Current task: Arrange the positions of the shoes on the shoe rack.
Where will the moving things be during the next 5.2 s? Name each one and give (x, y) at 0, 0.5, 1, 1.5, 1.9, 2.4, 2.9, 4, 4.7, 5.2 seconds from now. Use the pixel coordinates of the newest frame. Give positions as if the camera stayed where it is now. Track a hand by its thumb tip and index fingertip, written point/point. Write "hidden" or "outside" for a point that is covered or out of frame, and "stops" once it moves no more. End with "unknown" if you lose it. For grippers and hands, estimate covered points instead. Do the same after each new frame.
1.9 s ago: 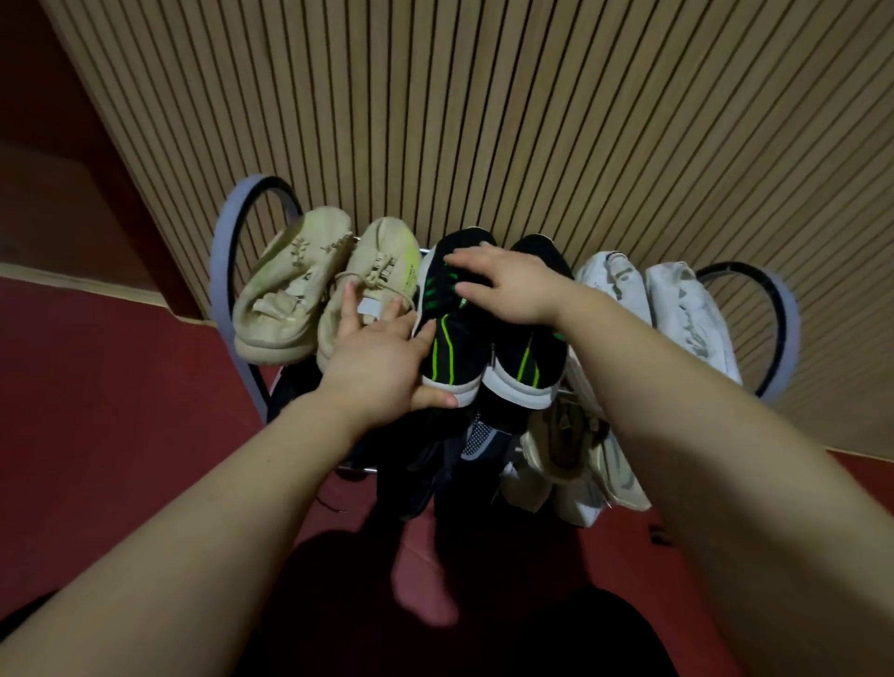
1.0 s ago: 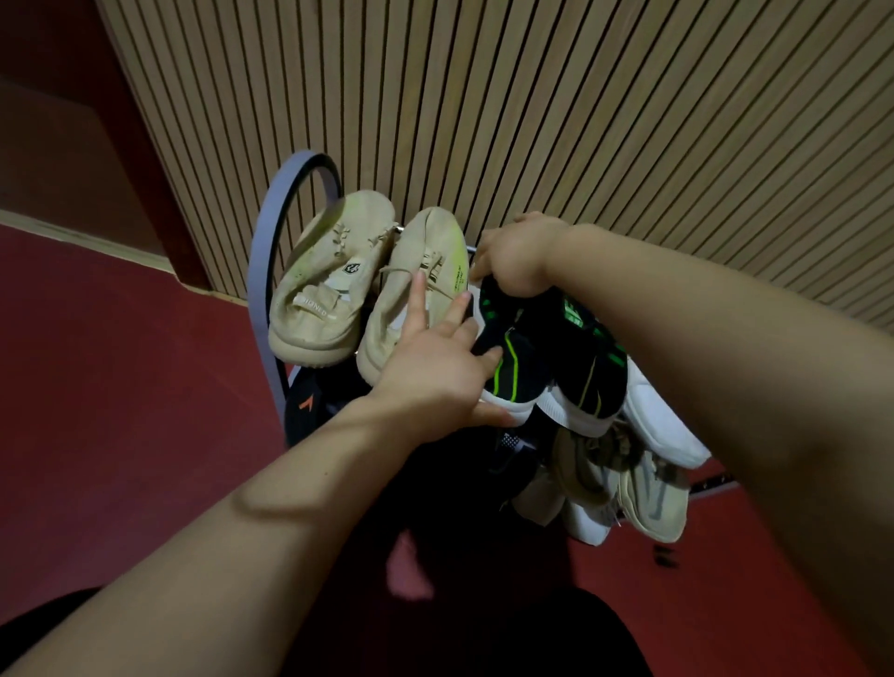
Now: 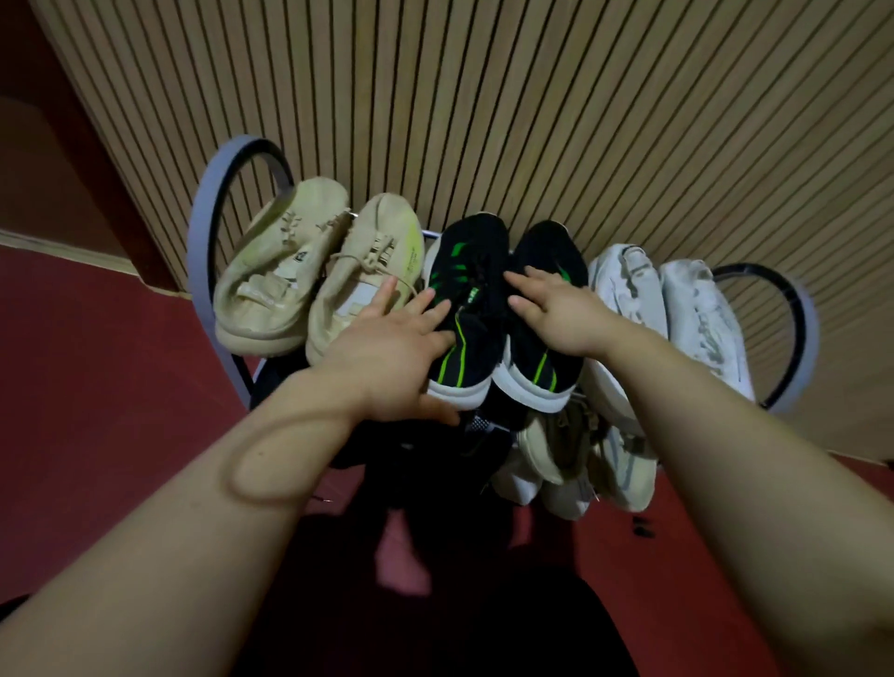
black sneaker with green stripes: (468, 307) (477, 308) (443, 309) (500, 315) (529, 291) (521, 317) (536, 316) (549, 258) stops
black sneaker with green stripes: (542, 315) (542, 315) (542, 315) (553, 307) (561, 309) (568, 317) (584, 318) (672, 295) stops
white sneaker: (705, 328) (705, 328) (705, 328) (705, 328) (705, 328) (705, 328) (705, 328) (705, 328) (765, 347) (829, 330)
left hand: (464, 409)/(462, 319) (465, 406)/(463, 299) (459, 407)/(460, 306) (469, 399)/(464, 306) (456, 349)/(449, 276) (451, 350)/(454, 326) (478, 330)/(484, 265) (517, 325)/(514, 273) (523, 338)/(518, 283) (519, 337)/(510, 284)
right hand: (508, 299)/(504, 270) (466, 253)/(420, 246) (459, 246)/(417, 251) (500, 412)/(522, 317) (508, 396)/(513, 321) (510, 390)/(518, 315) (506, 353)/(521, 299) (537, 352)/(572, 299) (666, 420)/(763, 377) (723, 362)/(828, 331)

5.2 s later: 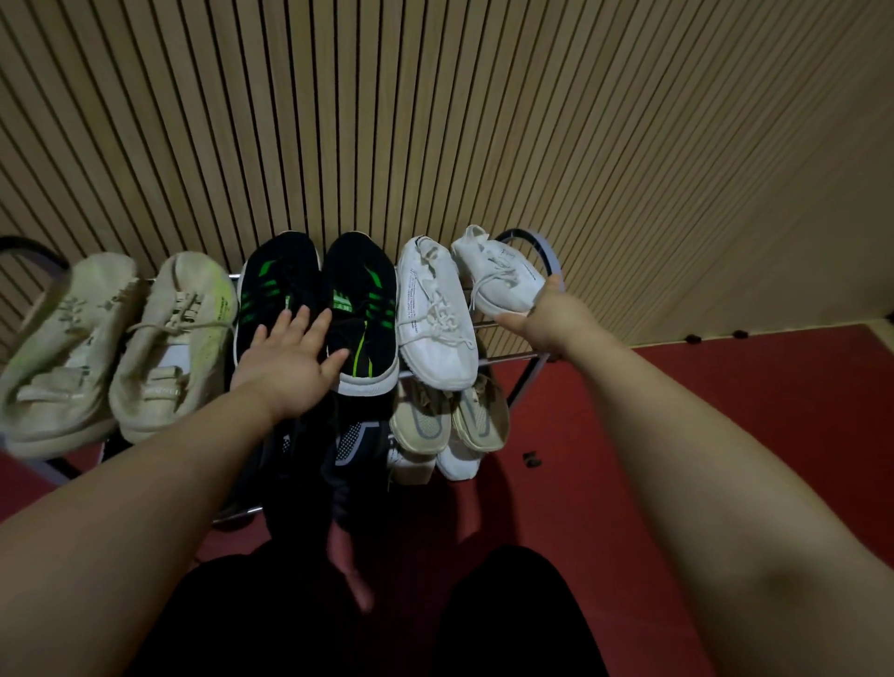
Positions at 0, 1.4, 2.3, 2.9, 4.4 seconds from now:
white sneaker: (500, 276) (392, 321) (334, 303) stops
white sneaker: (434, 311) (434, 311) (431, 307) (447, 301) (450, 319)
left hand: (342, 345)/(324, 302) (320, 357)/(336, 260) (352, 323)/(285, 256) (346, 304)/(301, 252) (340, 308)/(308, 269)
right hand: (499, 312)/(561, 267) (470, 362)/(468, 266) (422, 369)/(461, 291) (421, 329)/(473, 256) (406, 373)/(447, 314)

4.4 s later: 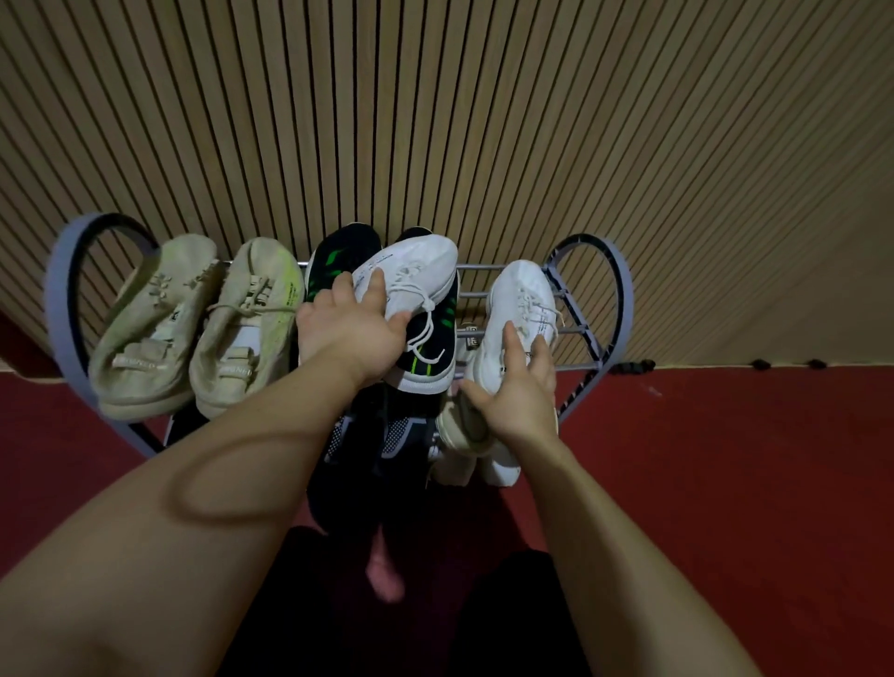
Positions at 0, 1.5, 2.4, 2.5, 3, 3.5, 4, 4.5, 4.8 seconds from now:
white sneaker: (398, 290) (386, 305) (519, 328) (513, 335) (507, 319) (506, 322) (508, 311) stops
white sneaker: (514, 324) (558, 304) (569, 301) (566, 307) (566, 315) stops
left hand: (404, 304)/(374, 262) (396, 367)/(364, 258) (536, 421)/(505, 327) (523, 411)/(502, 323) (531, 393)/(503, 304) (507, 401)/(489, 308) (501, 379)/(495, 314) (503, 360)/(494, 342) (495, 322)/(499, 301)
right hand: (462, 374)/(508, 318) (538, 354)/(583, 306) (560, 396)/(563, 317) (534, 425)/(547, 325) (510, 401)/(529, 292) (498, 403)/(543, 303) (517, 383)/(567, 297) (512, 384)/(549, 294) (553, 319)/(550, 287)

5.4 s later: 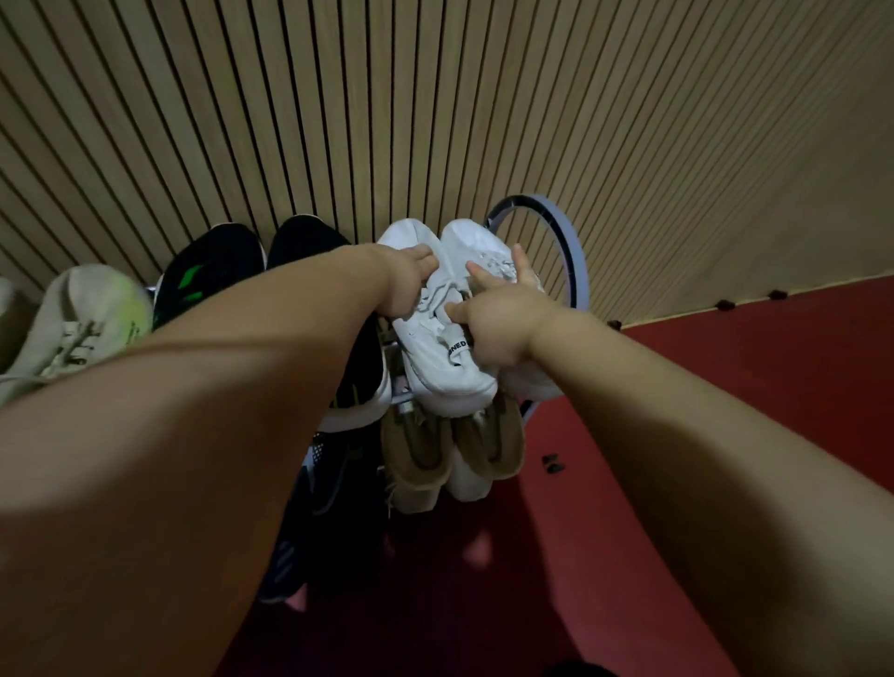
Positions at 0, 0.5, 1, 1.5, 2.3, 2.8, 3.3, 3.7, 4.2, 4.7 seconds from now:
black shoe with orange marks: (144, 543) (144, 543) (144, 543) (144, 543) (144, 543) (144, 543) (137, 532) (139, 527) (268, 510) (249, 513)
left hand: (404, 299)/(432, 252) (405, 298)/(430, 253) (398, 306)/(385, 237) (175, 392)/(129, 286) (64, 669)/outside (96, 653)/outside (90, 664)/outside (82, 663)/outside (159, 640)/(82, 566) (153, 648)/(68, 573)
right hand: (483, 352)/(448, 315) (496, 365)/(451, 305) (461, 316)/(452, 288) (299, 359)/(322, 286) (176, 597)/(175, 506) (134, 579)/(203, 484) (120, 577)/(186, 480) (128, 576)/(197, 463) (315, 510)/(352, 432) (176, 545)/(234, 440)

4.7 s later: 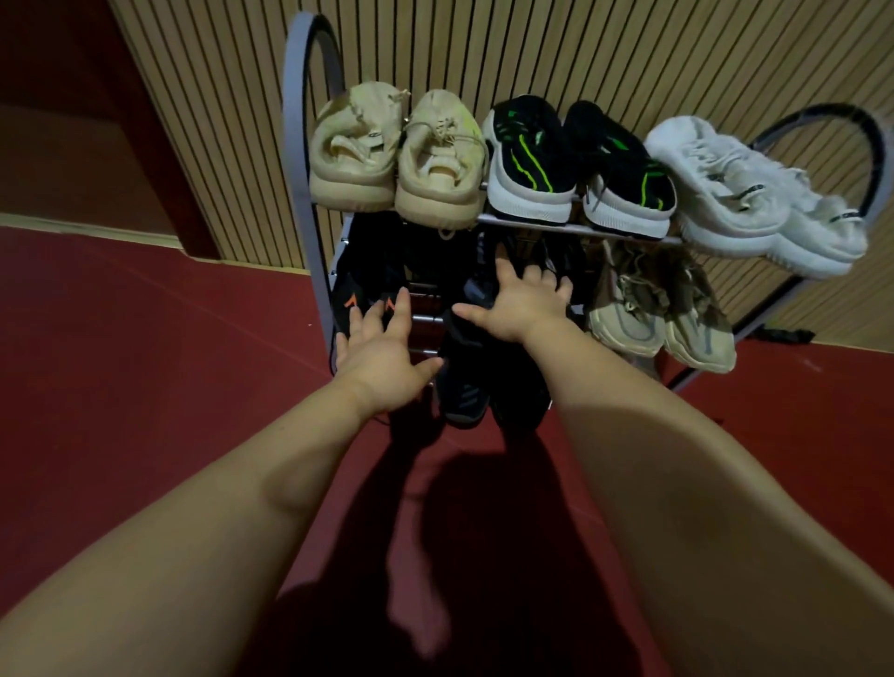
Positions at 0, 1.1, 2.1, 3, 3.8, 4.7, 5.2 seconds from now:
black shoe with orange marks: (510, 300) (518, 328) (500, 322) (498, 324) (532, 295) (541, 298) (541, 298)
black shoe with orange marks: (370, 276) (370, 276) (370, 276) (370, 276) (370, 276) (374, 279) (353, 313)
left hand: (440, 353)/(400, 280) (481, 348)/(456, 269) (468, 379)/(444, 299) (457, 385)/(461, 304) (494, 339)/(472, 273) (406, 338)/(329, 294) (346, 395)/(298, 317)
right hand: (455, 302)/(503, 249) (540, 369)/(532, 271) (521, 342)/(574, 298) (465, 384)/(545, 308) (543, 331)/(585, 254) (460, 356)/(436, 280) (385, 373)/(354, 272)

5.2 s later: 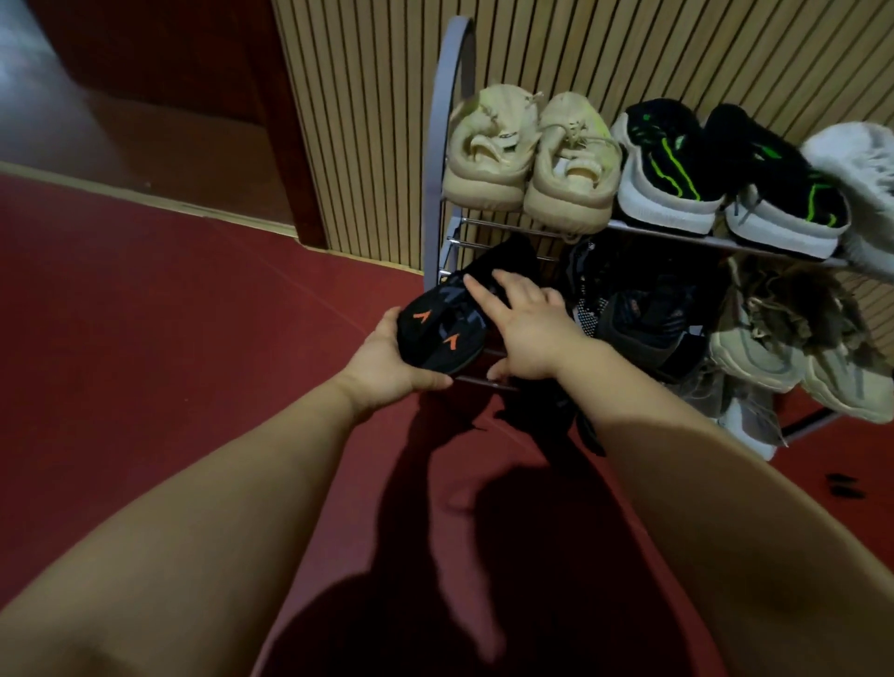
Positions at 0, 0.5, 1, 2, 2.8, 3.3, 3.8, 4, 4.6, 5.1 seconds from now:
black shoe with orange marks: (657, 314) (657, 314) (657, 314) (614, 314) (634, 310) (542, 275) (498, 286) (494, 293) (474, 272) (478, 270)
black shoe with orange marks: (464, 310) (429, 334) (415, 331) (697, 364) (762, 344) (766, 353) (760, 345) stops
left hand: (450, 389)/(408, 309) (370, 396)/(364, 303) (385, 339)/(388, 323) (625, 337)/(580, 305) (684, 346)/(628, 269) (571, 303)/(534, 253) (507, 359)/(457, 275) (489, 372)/(452, 280) (462, 318)/(440, 280) (471, 341)/(434, 294)
right hand: (485, 373)/(467, 271) (455, 363)/(418, 273) (401, 376)/(459, 310) (711, 390)/(716, 337) (793, 321)/(806, 320) (780, 314)/(802, 300) (505, 370)/(520, 292) (484, 369)/(516, 286) (497, 312)/(491, 276) (501, 317)/(507, 272)

